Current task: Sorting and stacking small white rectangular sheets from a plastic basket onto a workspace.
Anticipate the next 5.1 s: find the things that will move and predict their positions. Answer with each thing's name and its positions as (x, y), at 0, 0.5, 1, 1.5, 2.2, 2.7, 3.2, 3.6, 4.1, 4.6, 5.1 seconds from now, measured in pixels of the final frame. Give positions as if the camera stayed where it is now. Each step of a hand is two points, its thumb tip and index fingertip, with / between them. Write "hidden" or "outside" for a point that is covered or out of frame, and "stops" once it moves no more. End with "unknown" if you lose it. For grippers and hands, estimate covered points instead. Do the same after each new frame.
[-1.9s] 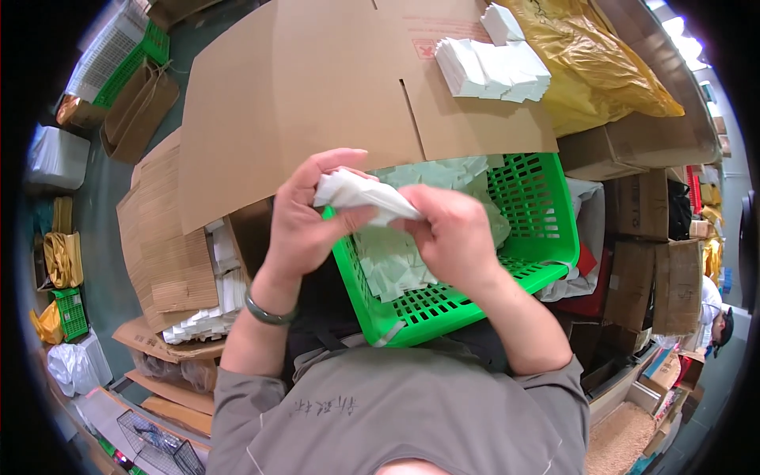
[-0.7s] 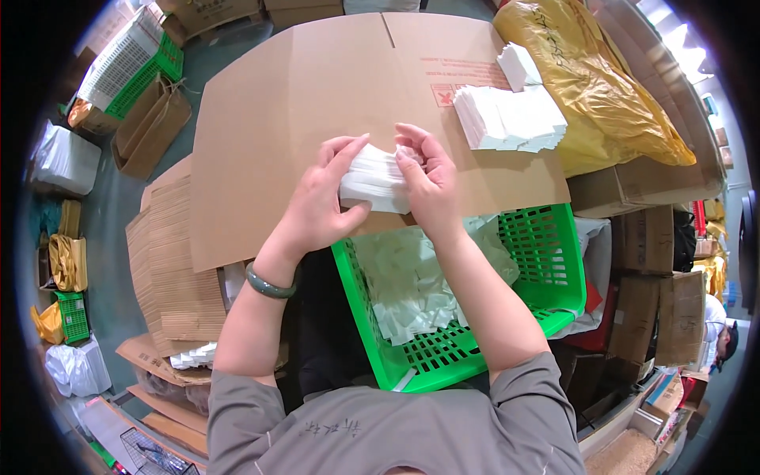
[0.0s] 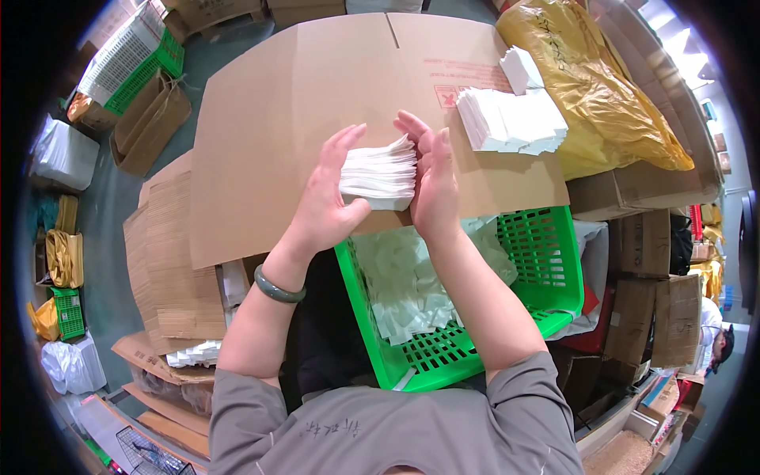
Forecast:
stack of white rectangular sheets: (378, 175) (378, 175) (380, 177) (444, 132) (439, 49) (490, 69) (493, 69) (508, 78) stops
left hand: (356, 197)/(363, 128) (355, 198)/(363, 134) (363, 189)/(367, 139) (429, 137)/(426, 130) (424, 43)/(428, 49) (487, 61)/(480, 67) (487, 65)/(470, 69) (462, 115)/(457, 86) (427, 233)/(439, 213) (400, 273)/(408, 262) (403, 273)/(409, 263)
right hand: (449, 131)/(407, 118) (420, 151)/(408, 126) (405, 186)/(404, 160) (450, 159)/(451, 151) (479, 230)/(481, 219) (477, 233)/(479, 222) (479, 231)/(480, 220) (473, 234)/(473, 226) (438, 264)/(441, 260) (450, 291)/(446, 259) (454, 273)/(454, 263)

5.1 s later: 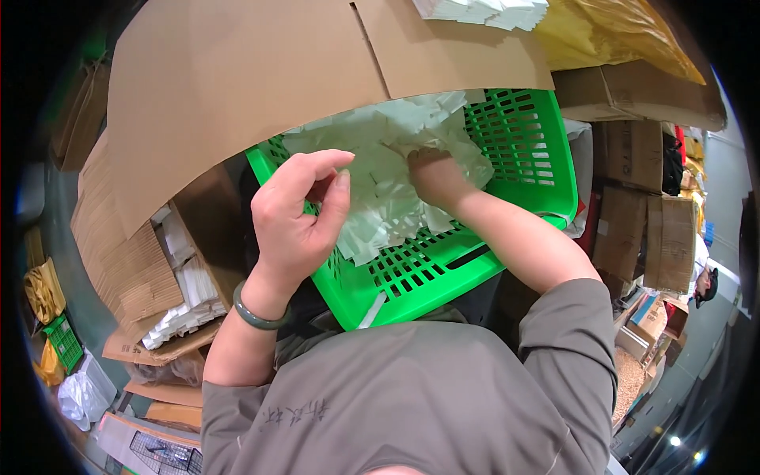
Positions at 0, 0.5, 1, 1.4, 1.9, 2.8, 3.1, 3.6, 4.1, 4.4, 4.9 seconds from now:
bunch of white rectangular sheets: hidden (413, 168) (390, 200) (393, 178) (382, 166) (385, 186) (398, 176) (382, 171) (391, 187) (404, 190) (405, 198)
left hand: (341, 178)/(346, 163) (343, 177)/(347, 160) (398, 201)/(378, 142) (393, 188)/(394, 161) (347, 153)/(377, 138) (364, 165)/(406, 165) (379, 170)/(398, 151) (380, 163)/(382, 142) (401, 183)/(396, 159) (410, 193)/(410, 172) (398, 178)/(416, 180)
right hand: (419, 174)/(417, 163) (422, 162)/(418, 151) (418, 190)/(402, 179) (433, 158)/(412, 138) (419, 220)/(410, 200) (443, 216)/(418, 210) (451, 200)/(447, 197) (522, 237)/(518, 150) (451, 237)/(441, 221) (456, 188)/(450, 179) (408, 214)/(410, 190)

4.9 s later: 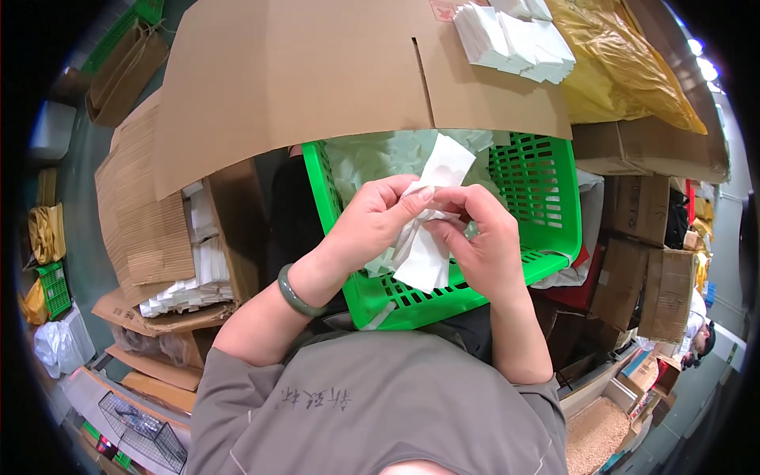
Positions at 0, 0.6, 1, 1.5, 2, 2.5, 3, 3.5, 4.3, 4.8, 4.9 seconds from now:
bunch of white rectangular sheets: (431, 214) (435, 214) (428, 228) (432, 184) (434, 182) (443, 185) (398, 193) (364, 167) (382, 179) (392, 192) (390, 190)
left hand: (428, 195)/(442, 200) (426, 193)/(444, 207) (421, 189)/(448, 217) (425, 194)/(436, 196) (412, 177)/(434, 187) (431, 214)/(427, 180) (410, 209)/(428, 173) (376, 157)/(379, 138) (401, 169)/(411, 166) (408, 183)/(424, 167) (401, 176)/(419, 158)
right hand: (431, 228)/(437, 206) (440, 235)/(455, 223) (443, 225)/(458, 212) (535, 187)/(544, 184) (426, 219)/(432, 206) (455, 191)/(458, 173) (436, 177)/(434, 170) (383, 248)/(391, 235) (498, 218)/(495, 198) (435, 213)/(436, 205) (439, 212)/(443, 207)

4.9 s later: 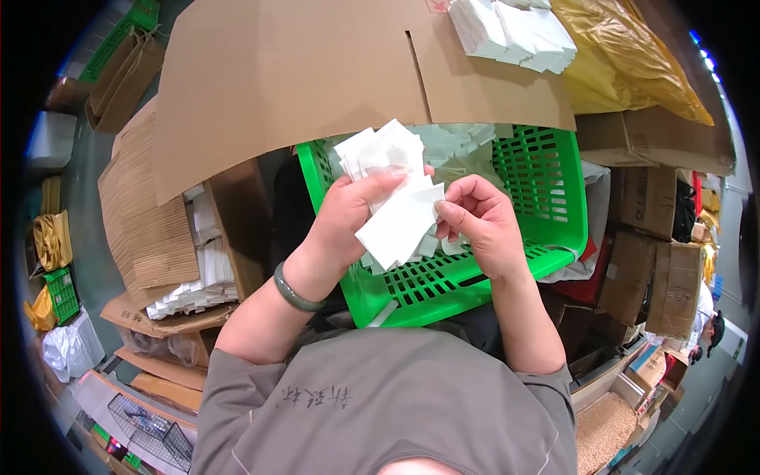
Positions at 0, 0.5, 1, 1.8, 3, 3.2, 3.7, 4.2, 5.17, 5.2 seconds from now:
bunch of white rectangular sheets: (389, 188) (386, 184) (410, 201) (383, 187) (417, 193) (422, 199) (402, 181) (387, 187) (365, 186) (366, 187)
left hand: (400, 174)/(419, 154) (393, 168)/(413, 161) (419, 179)/(437, 181) (397, 206)/(420, 141) (428, 215)/(435, 182) (430, 225)/(440, 193) (407, 192)/(422, 171) (401, 170)/(419, 163) (349, 155)/(399, 141) (352, 157)/(403, 143)
right hand: (441, 209)/(445, 204) (443, 212)/(448, 204) (457, 191)/(457, 184) (438, 219)/(440, 216) (513, 166)/(504, 137) (497, 178)/(483, 148) (551, 186)/(540, 196) (478, 193)/(470, 180) (406, 229)/(416, 207) (402, 226)/(411, 207)

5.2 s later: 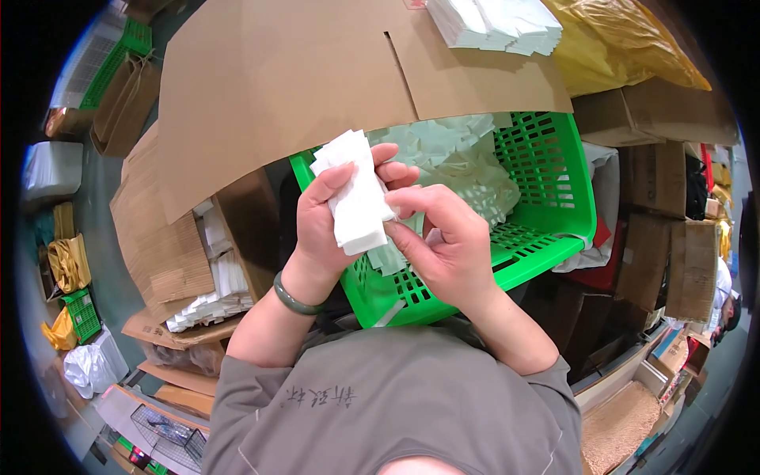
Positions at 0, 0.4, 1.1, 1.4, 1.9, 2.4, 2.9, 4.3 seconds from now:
bunch of white rectangular sheets: (355, 191) (362, 189) (367, 184) (377, 169) (370, 174) (382, 174) (371, 179) (378, 181)
left hand: (339, 163)/(388, 144) (350, 161)/(387, 144) (351, 146)/(389, 143) (334, 140)/(393, 135) (399, 177)/(399, 162) (422, 205)/(418, 177) (408, 198)/(406, 160) (403, 193)/(413, 170)
right hand: (395, 226)/(401, 206) (401, 222)/(402, 225) (412, 212)/(415, 193) (411, 187)/(418, 171) (479, 160)/(450, 162) (488, 159)/(453, 154) (461, 170)/(442, 158) (476, 181)/(456, 144)

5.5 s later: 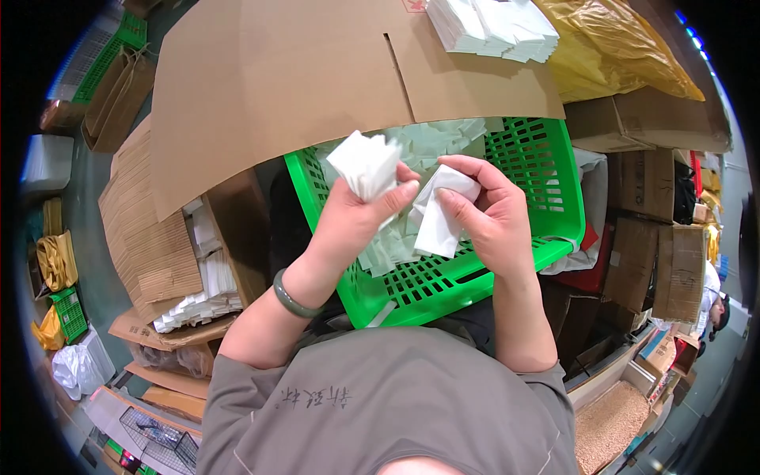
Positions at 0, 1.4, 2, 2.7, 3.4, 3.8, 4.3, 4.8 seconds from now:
bunch of white rectangular sheets: (367, 170) (402, 189) (388, 180) (367, 174) (385, 182) (385, 205) (403, 206) (358, 71)
left hand: (413, 187)/(407, 173) (425, 219)/(432, 191) (355, 143)/(413, 156) (355, 146)/(397, 164) (393, 163)/(428, 158) (358, 159)/(402, 152) (408, 215)/(427, 165) (322, 82)/(333, 65)
right hand: (449, 189)/(452, 157) (455, 179)/(445, 176) (389, 229)/(378, 206) (386, 293)/(382, 232) (404, 219)/(445, 142) (383, 237)/(383, 221) (418, 209)/(414, 195) (382, 84)/(383, 68)

